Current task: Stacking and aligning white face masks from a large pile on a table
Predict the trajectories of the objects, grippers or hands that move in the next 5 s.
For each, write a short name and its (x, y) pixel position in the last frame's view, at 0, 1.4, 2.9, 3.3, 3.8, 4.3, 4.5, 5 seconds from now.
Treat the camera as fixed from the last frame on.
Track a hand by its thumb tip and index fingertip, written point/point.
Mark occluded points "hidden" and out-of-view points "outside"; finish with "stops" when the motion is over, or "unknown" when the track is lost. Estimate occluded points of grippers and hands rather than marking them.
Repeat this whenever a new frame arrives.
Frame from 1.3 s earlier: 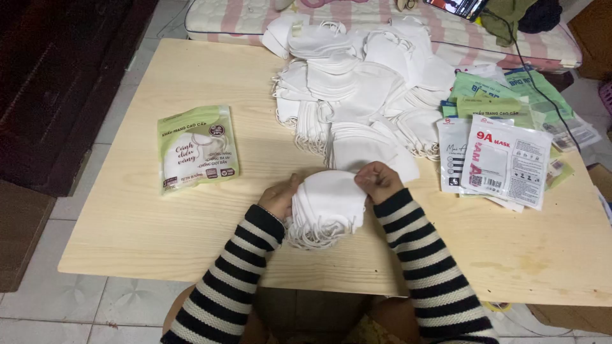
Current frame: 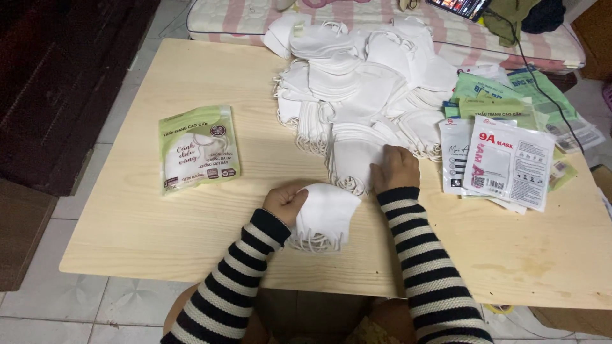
right hand: (376, 167)/(389, 148) (375, 166)/(388, 151) (367, 180)/(368, 176) (359, 181)/(360, 179) (373, 173)/(377, 164) (368, 170)/(374, 157) (369, 168)/(383, 151) (404, 149)/(407, 147)

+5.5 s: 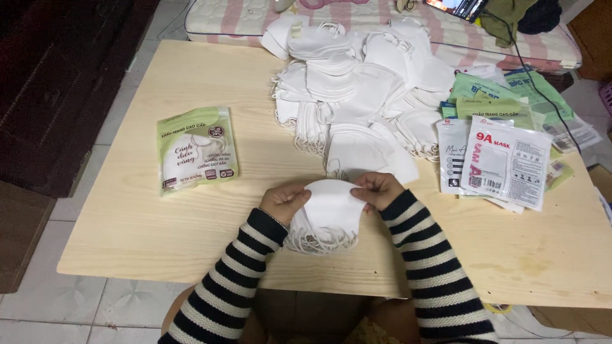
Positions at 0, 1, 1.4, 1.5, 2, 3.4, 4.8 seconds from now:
stack of white face masks: (326, 214) (324, 220) (326, 215) (326, 215) (327, 215) (310, 229) (320, 205)
left hand: (311, 193)/(307, 188) (310, 193)/(311, 189) (307, 196)/(307, 202) (311, 194)/(311, 201) (320, 182)/(321, 178) (246, 164)/(249, 161) (306, 186)/(306, 178)
right hand: (352, 192)/(355, 190) (355, 183)/(357, 178) (348, 186)/(351, 183) (369, 164)/(374, 162) (382, 156)/(387, 152) (314, 229)/(319, 199) (341, 188)/(346, 182)

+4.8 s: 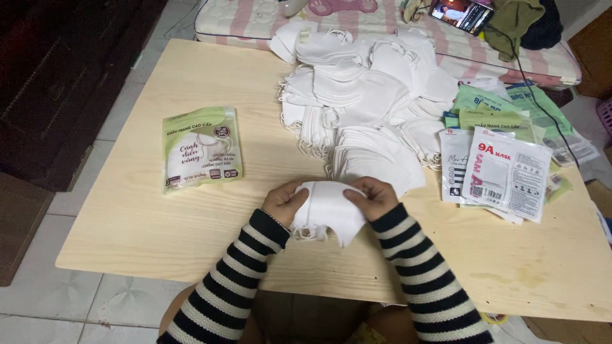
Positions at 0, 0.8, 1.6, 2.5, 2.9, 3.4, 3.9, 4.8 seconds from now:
stack of white face masks: (323, 208) (320, 211) (320, 212) (321, 210) (321, 209) (317, 207) (311, 203) (318, 211)
left hand: (310, 188)/(310, 180) (308, 184)/(319, 180) (313, 191)/(318, 190) (308, 183)/(314, 181) (311, 188)/(314, 185) (307, 187)/(309, 183) (299, 182)/(304, 178) (310, 187)/(314, 187)
right hand: (345, 191)/(349, 186) (329, 193)/(335, 193) (368, 179)/(385, 157) (335, 195)/(344, 192) (345, 178)/(358, 167) (369, 180)/(378, 170) (386, 170)/(391, 169) (372, 182)/(382, 167)

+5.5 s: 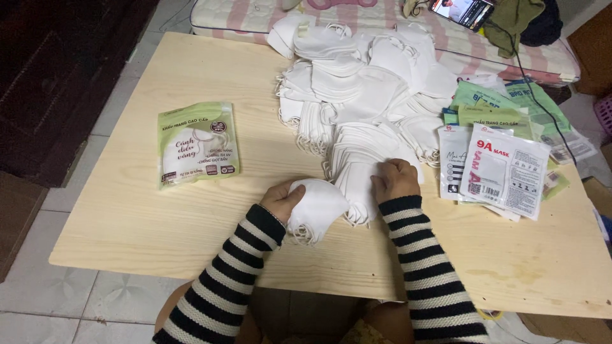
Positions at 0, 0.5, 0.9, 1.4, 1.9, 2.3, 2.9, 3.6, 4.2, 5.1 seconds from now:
single white face mask: (361, 186) (362, 187) (358, 186) (366, 181) (329, 210) hidden hidden hidden hidden hidden
right hand: (376, 177)/(383, 168) (377, 178)/(382, 171) (361, 181)/(371, 165) (384, 169)/(390, 166) (333, 193)/(337, 192) (363, 185)/(378, 169) (392, 162)/(402, 165) (353, 180)/(358, 174) (385, 168)/(389, 165) (366, 179)/(376, 167)

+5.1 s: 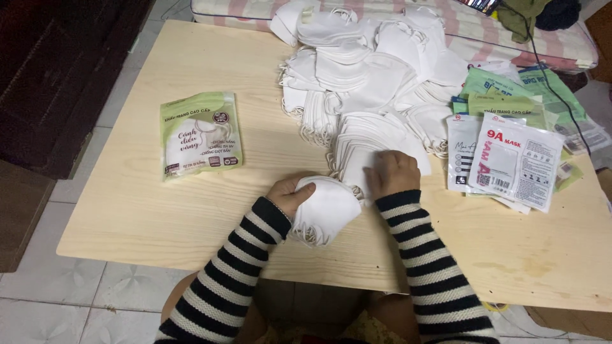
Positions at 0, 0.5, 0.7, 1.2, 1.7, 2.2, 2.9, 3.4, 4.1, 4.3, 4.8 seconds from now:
stack of white face masks: (324, 207) (324, 207) (322, 207) (314, 206) (327, 211) (323, 208) (317, 207) (336, 202) (348, 217) (348, 225) (336, 224)
single white face mask: hidden (363, 171) (366, 171) (366, 192) (337, 209) (348, 207) hidden hidden hidden hidden hidden
left hand: (317, 181)/(320, 181) (316, 181)/(318, 183) (317, 179)/(318, 180) (315, 178)/(317, 183) (316, 172)/(320, 179) (314, 171)/(314, 173) (308, 183)/(301, 161) (305, 175)/(324, 176) (307, 176)/(308, 183) (347, 210)/(347, 206) (332, 213)/(338, 205)
right hand: (371, 171)/(381, 158) (377, 165)/(386, 157) (385, 162)/(389, 161) (386, 170)/(395, 163) (340, 189)/(346, 183) (351, 187)/(357, 181) (347, 224)/(333, 195) (342, 223)/(350, 196) (352, 216)/(353, 203) (360, 215)/(357, 206) (345, 232)/(351, 186)

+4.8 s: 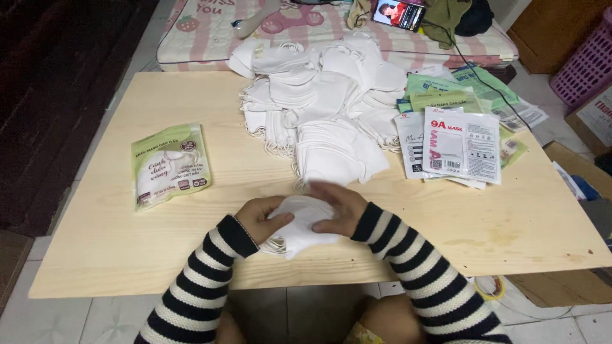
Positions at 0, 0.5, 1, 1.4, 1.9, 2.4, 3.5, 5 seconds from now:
stack of white face masks: (301, 224) (292, 212) (294, 224) (299, 228) (293, 230) (292, 226) stops
left hand: (295, 214)/(301, 206) (271, 163)/(288, 168) (281, 167)/(299, 189) (282, 171)/(298, 194) (281, 172)/(292, 193) stops
right hand: (311, 230)/(310, 187) (291, 219)/(296, 207) (305, 227)/(301, 206) (317, 225)/(317, 196) (301, 238)/(294, 223) (305, 219)/(290, 206) (305, 223)/(303, 194) (303, 231)/(298, 210)

